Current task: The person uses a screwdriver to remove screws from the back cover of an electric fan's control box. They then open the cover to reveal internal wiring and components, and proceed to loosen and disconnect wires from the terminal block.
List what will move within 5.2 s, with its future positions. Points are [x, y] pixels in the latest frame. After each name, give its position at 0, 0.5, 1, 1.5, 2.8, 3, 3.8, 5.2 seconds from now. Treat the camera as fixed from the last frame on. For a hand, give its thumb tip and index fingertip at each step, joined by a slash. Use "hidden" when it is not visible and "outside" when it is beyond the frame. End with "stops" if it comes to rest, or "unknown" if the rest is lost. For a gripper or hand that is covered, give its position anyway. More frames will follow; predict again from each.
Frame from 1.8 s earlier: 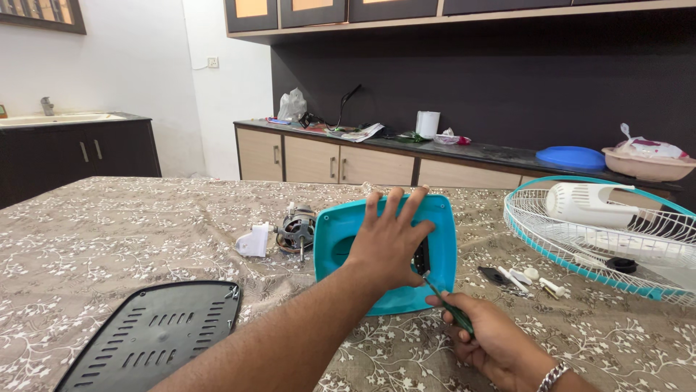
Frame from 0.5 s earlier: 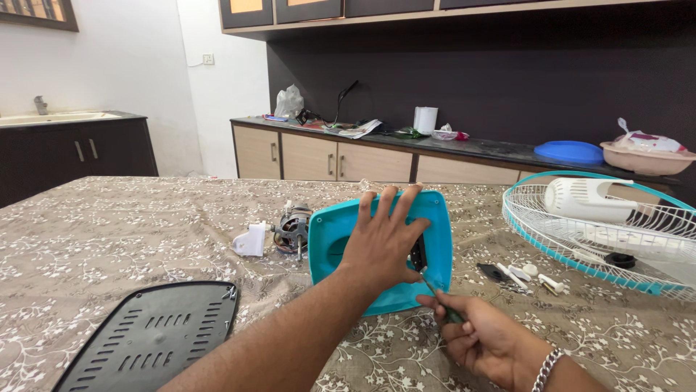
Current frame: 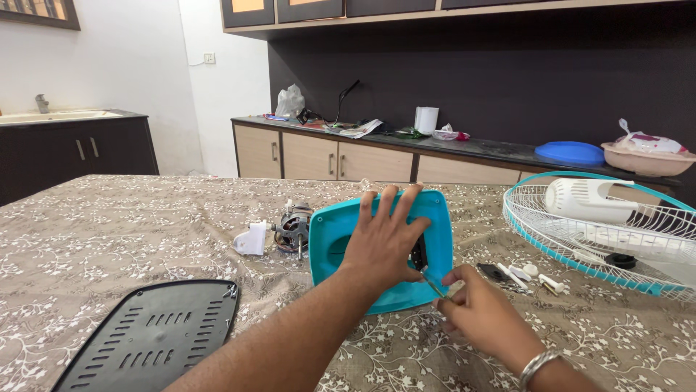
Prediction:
green-handled screwdriver: [438, 291] [443, 308] [448, 302] [447, 284] [445, 301] [445, 301] [442, 286] [449, 304]
right hand: [436, 300]/[444, 290] [439, 301]/[424, 307] [442, 286]/[425, 297] [441, 289]/[447, 278] [439, 288]/[427, 294] [438, 289]/[428, 297] [435, 288]/[442, 294] [440, 284]/[425, 295]

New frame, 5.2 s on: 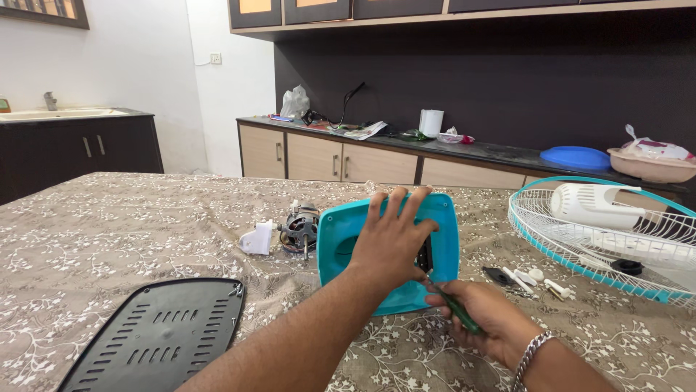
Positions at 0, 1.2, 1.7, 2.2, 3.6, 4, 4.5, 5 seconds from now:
green-handled screwdriver: [454, 306] [448, 282] [450, 279] [441, 282] [447, 275] [448, 277] [451, 259] [382, 300]
left hand: [417, 280]/[431, 229] [414, 272]/[434, 230] [413, 242]/[438, 202] [410, 238]/[438, 199] [414, 244]/[436, 202] [416, 246]/[436, 203] [420, 264]/[431, 250] [339, 317]/[338, 307]
right hand: [445, 285]/[429, 296] [426, 280]/[442, 300] [428, 273]/[449, 298] [425, 280]/[436, 288] [425, 279]/[439, 286] [427, 286]/[434, 282] [430, 254]/[426, 268] [359, 301]/[361, 322]

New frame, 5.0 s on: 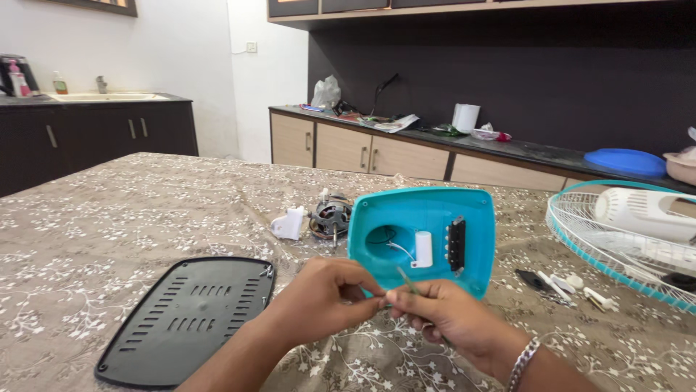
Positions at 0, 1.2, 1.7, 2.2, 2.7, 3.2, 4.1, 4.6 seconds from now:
green-handled screwdriver: [418, 294] [451, 301] [439, 308] [438, 299] [438, 295] [448, 294] [436, 276] [440, 275]
left hand: [376, 307]/[375, 297] [300, 231]/[297, 222] [404, 279]/[442, 228] [408, 276]/[430, 240] [406, 277]/[429, 234] [404, 198]/[433, 201] [395, 204]/[429, 207] [405, 219]/[434, 203]
right hand: [395, 293]/[395, 313] [448, 278]/[429, 277] [438, 288]/[421, 299] [435, 283]/[416, 289] [428, 281]/[430, 291] [431, 278]/[414, 283] [432, 274]/[432, 296] [435, 272]/[449, 290]

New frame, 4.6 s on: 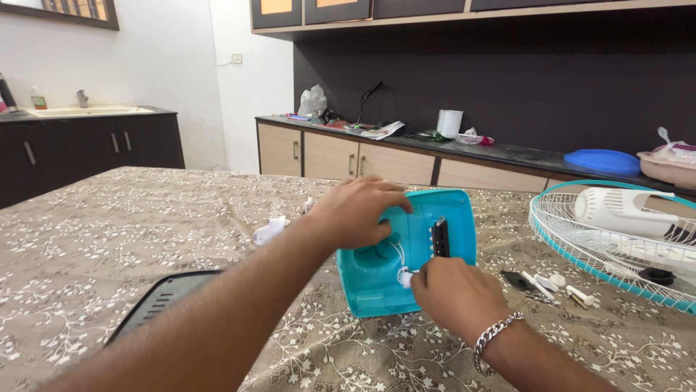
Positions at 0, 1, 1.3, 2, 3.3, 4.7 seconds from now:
green-handled screwdriver: [423, 279] [431, 278] [427, 278] [417, 276] [421, 294] hidden
white cylindrical capacitor with wires: [407, 279] [416, 281] [418, 279] [422, 274] [425, 275] [420, 279]
left hand: [385, 225]/[413, 208] [406, 274]/[408, 268] [396, 274]/[401, 266] [404, 275]/[407, 263] [401, 276]/[406, 264] [393, 276]/[403, 272]
right hand: [418, 276]/[433, 294] [418, 287]/[425, 274] [426, 297]/[408, 279] [427, 302]/[415, 284] [432, 315]/[419, 303] [415, 290]/[425, 272]

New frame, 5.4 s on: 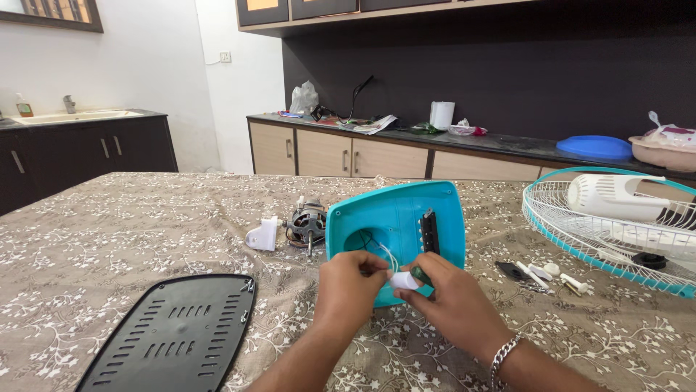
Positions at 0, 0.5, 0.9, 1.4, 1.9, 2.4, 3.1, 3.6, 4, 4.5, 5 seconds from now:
green-handled screwdriver: [420, 273] [428, 268] [430, 269] [431, 269] [436, 269] [448, 266] [441, 273] [441, 272] [469, 281] [515, 276] [517, 287]
white cylindrical capacitor with wires: [406, 280] [408, 274] [409, 274] [412, 274] [413, 274] [422, 266] [413, 278] [411, 279] [401, 291] [401, 290] [409, 285]
left hand: [388, 272]/[382, 265] [389, 266]/[380, 262] [389, 266]/[381, 261] [391, 266]/[380, 259] [391, 268]/[385, 258] [390, 259]/[384, 251] [230, 320]/[233, 297] [235, 315]/[240, 291] [249, 277]/[249, 260] [408, 304]/[398, 281] [406, 308]/[409, 296]
right hand: [397, 293]/[408, 276] [398, 284]/[415, 277] [399, 286]/[416, 276] [401, 286]/[419, 277] [404, 287]/[424, 281] [416, 276]/[427, 273] [417, 279]/[435, 276] [418, 281]/[424, 274] [467, 244]/[455, 268] [503, 287]/[510, 274] [485, 275]/[499, 267]

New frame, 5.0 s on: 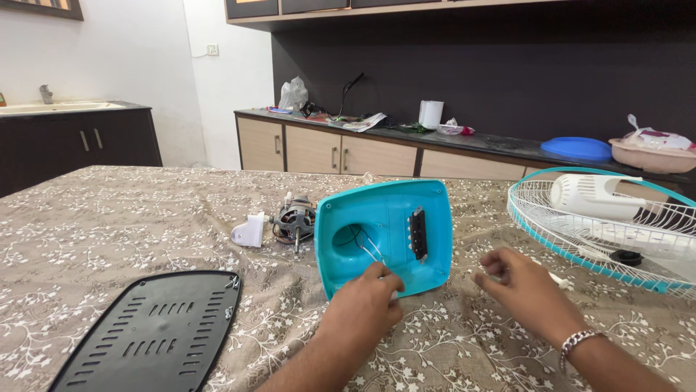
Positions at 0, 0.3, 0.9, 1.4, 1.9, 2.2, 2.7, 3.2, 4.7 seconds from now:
white cylindrical capacitor with wires: [397, 285] [402, 282] [410, 278] [406, 285] [380, 298] [383, 297] [383, 297] [387, 290] [390, 290]
left hand: [393, 308]/[396, 296] [396, 295]/[408, 274] [359, 265]/[347, 235] [361, 248]/[356, 246] [361, 249]/[360, 244] [363, 247]/[363, 241] [362, 248]/[362, 246] [362, 252]/[362, 243] [371, 249]/[372, 242]
right hand: [471, 276]/[485, 268] [423, 258]/[419, 278] [389, 251]/[389, 269] [382, 259]/[380, 263] [380, 270]/[391, 254] [364, 255]/[373, 253] [377, 255]/[375, 254] [379, 245]/[380, 248] [385, 250]/[381, 254]

